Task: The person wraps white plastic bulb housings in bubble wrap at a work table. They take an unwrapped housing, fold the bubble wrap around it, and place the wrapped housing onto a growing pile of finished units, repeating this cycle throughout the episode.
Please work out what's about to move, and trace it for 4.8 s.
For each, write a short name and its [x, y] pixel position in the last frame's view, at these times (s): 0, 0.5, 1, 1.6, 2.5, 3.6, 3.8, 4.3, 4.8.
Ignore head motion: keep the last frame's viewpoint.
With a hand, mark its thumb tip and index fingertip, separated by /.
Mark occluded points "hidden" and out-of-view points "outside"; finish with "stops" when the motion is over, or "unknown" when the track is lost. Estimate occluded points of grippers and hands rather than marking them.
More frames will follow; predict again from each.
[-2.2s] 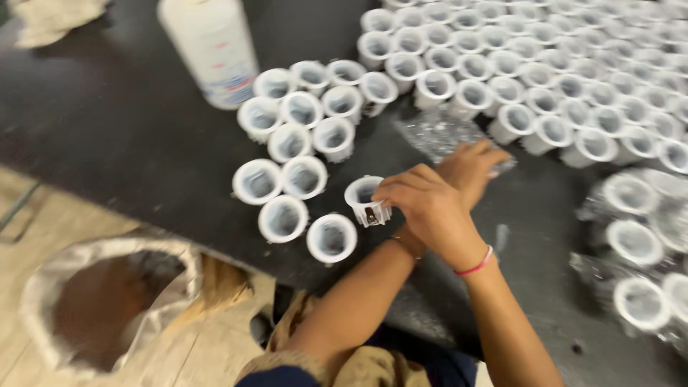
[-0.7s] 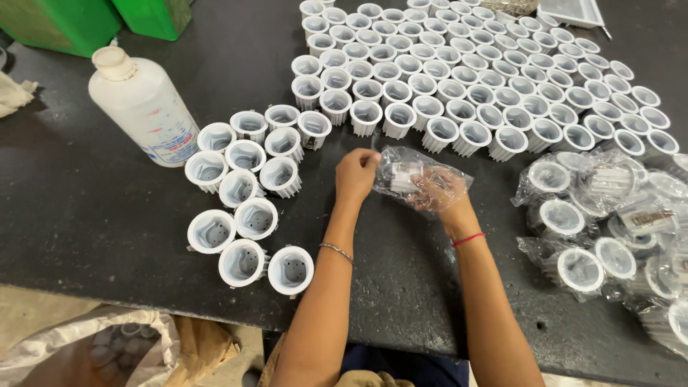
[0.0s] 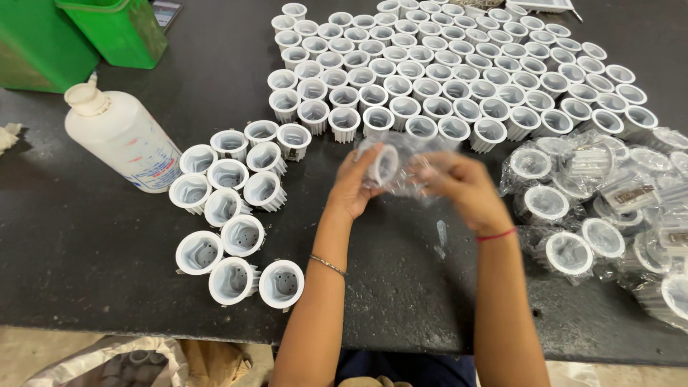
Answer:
white plastic bulb housing: [380, 164] [379, 158] [386, 159] [389, 163] [384, 161] [673, 230] hidden hidden hidden
clear plastic wrap bag: [403, 166] [405, 157] [395, 158] [395, 161] [382, 164] [673, 230] hidden hidden hidden
left hand: [376, 146]/[379, 146] [397, 159]/[373, 137] [397, 157]/[383, 141] [394, 159]/[387, 142] [362, 151]/[371, 142] [345, 137]/[359, 133] [375, 151]/[389, 151] [458, 239]/[453, 232] [454, 263]/[446, 255]
right hand: [427, 176]/[419, 165] [400, 176]/[443, 126] [414, 166]/[413, 144] [410, 174]/[429, 150] [383, 173]/[387, 160] outside outside outside [428, 379]/[432, 374]

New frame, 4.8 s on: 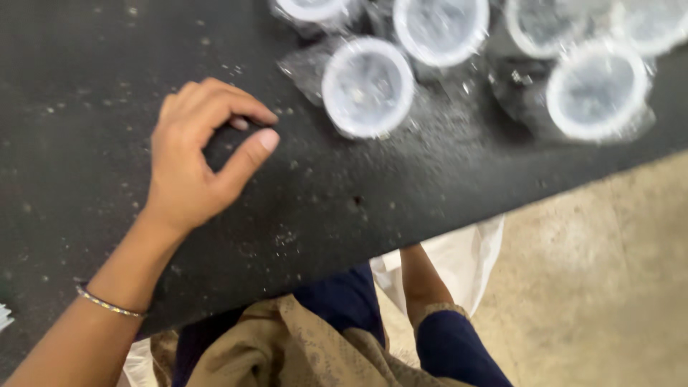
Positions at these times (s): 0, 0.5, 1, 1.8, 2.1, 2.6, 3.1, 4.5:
clear plastic wrap bag: hidden hidden [468, 229] outside outside outside outside outside
left hand: [273, 137]/[259, 128] [300, 126]/[288, 125] [267, 26]/[277, 22] outside outside outside [134, 6]/outside [254, 75]/[260, 30]
right hand: [379, 203]/[383, 196] [405, 209]/[408, 201] [485, 202]/[484, 181] outside outside outside outside outside

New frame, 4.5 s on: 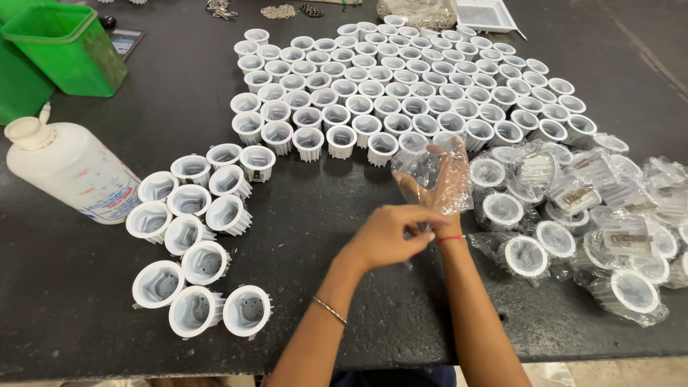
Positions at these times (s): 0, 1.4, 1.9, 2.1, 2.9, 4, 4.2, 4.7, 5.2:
white plastic bulb housing: [247, 310] [247, 310] [258, 306] [281, 265] hidden [361, 194] [362, 189] [332, 173] [365, 188]
clear plastic wrap bag: [435, 177] [337, 182] [346, 175] [341, 176] [340, 179] [384, 201] [385, 200] [356, 170] [380, 185]
left hand: [430, 237]/[444, 220] [381, 198]/[376, 183] [381, 179]/[384, 170] [373, 187]/[384, 180] [389, 199]/[399, 170] [343, 172]/[340, 177] [363, 178]/[357, 178] [320, 160]/[322, 153] [377, 178]/[367, 163]
right hand: [398, 178]/[431, 151] [391, 211]/[380, 185] [307, 305]/[275, 308] [332, 265]/[310, 250] [404, 181]/[394, 183] [378, 196]/[375, 194] [377, 195]/[372, 191] [389, 209]/[403, 149] [397, 178]/[399, 159]

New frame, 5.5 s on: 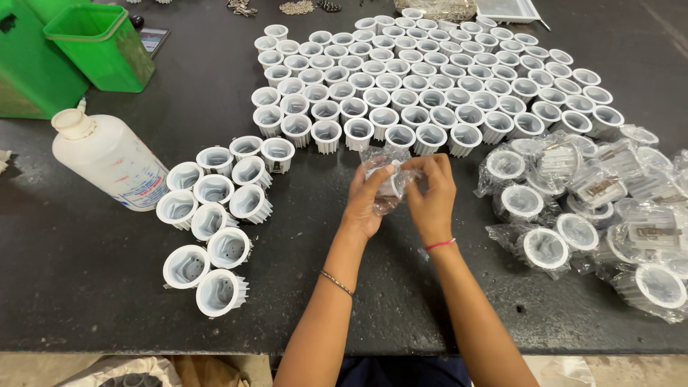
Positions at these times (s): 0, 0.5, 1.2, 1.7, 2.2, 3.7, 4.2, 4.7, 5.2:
white plastic bulb housing: [382, 180] [365, 173] [373, 172] [361, 170] [581, 157] hidden hidden hidden hidden
clear plastic wrap bag: [385, 178] [367, 175] [373, 172] [360, 168] [581, 157] hidden hidden hidden hidden
left hand: [389, 168]/[384, 157] [373, 164]/[361, 155] [353, 162]/[361, 159] [335, 157]/[357, 149] [330, 151]/[350, 140] [482, 311]/[486, 287] [476, 321]/[475, 302] [492, 323]/[487, 306] [502, 255]/[504, 254]
right hand: [412, 182]/[409, 169] [389, 183]/[386, 164] [371, 191]/[379, 170] [368, 188]/[371, 166] [565, 187]/[589, 173] outside outside outside outside

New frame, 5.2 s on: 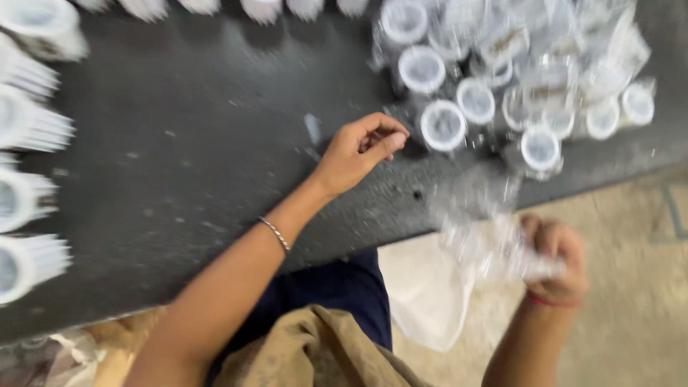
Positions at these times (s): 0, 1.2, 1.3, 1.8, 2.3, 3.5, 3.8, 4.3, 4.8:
white plastic bulb housing: [12, 119] [12, 119] [12, 119] [12, 119] [12, 119] [12, 119] [12, 119] [25, 115] [293, 30]
clear plastic wrap bag: [489, 228] [279, 71] [276, 74] [253, 64] [247, 71] [249, 78] [209, 62] [264, 43] [234, 63]
left hand: [405, 138]/[407, 137] [251, 61]/[252, 55] [244, 61]/[246, 54] [163, 38]/[165, 37] [178, 44]/[172, 51] [226, 47]/[192, 32] [271, 74]/[261, 51] [309, 72]/[304, 56] [277, 72]/[283, 59]
right hand: [548, 269]/[545, 260] [303, 73]/[283, 59] [286, 95]/[270, 59] [293, 110]/[280, 19] [287, 113]/[280, 31] [282, 128]/[275, 42] [295, 96]/[289, 57] [123, 120]/[93, 109] outside/[334, 4]

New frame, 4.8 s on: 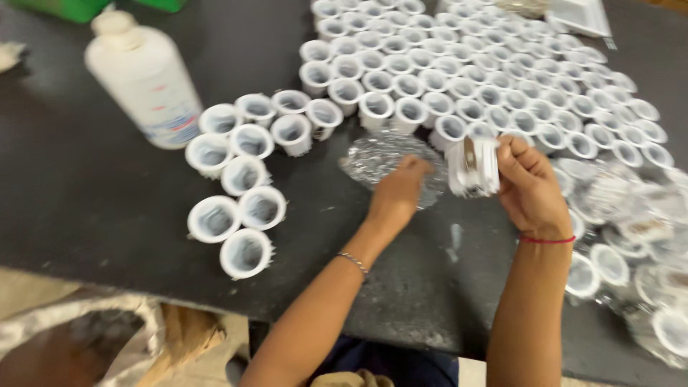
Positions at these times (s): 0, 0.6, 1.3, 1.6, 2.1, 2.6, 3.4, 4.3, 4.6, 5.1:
white plastic bulb housing: [473, 167] [416, 177] [397, 172] [389, 170] [382, 167] [380, 160] [384, 164] [400, 168] [479, 178] [586, 239]
clear plastic wrap bag: [387, 163] [359, 164] [405, 166] [403, 174] [413, 173] [407, 160] [384, 165] [399, 170] [478, 180] [586, 241]
left hand: [416, 180]/[424, 172] [414, 169]/[410, 164] [418, 172]/[420, 160] [369, 143]/[366, 150] [393, 157]/[390, 152] [391, 160]/[377, 136] [389, 148]/[384, 144] [383, 151]/[399, 147] [387, 146]/[394, 133] [384, 145]/[387, 133]
right hand: [504, 149]/[494, 154] [424, 174]/[415, 176] [412, 184]/[405, 177] [405, 177]/[400, 175] [412, 183]/[401, 170] [396, 193]/[440, 132] [407, 181]/[402, 159] [400, 176]/[403, 166] [486, 189]/[499, 181] [637, 269]/[658, 263]

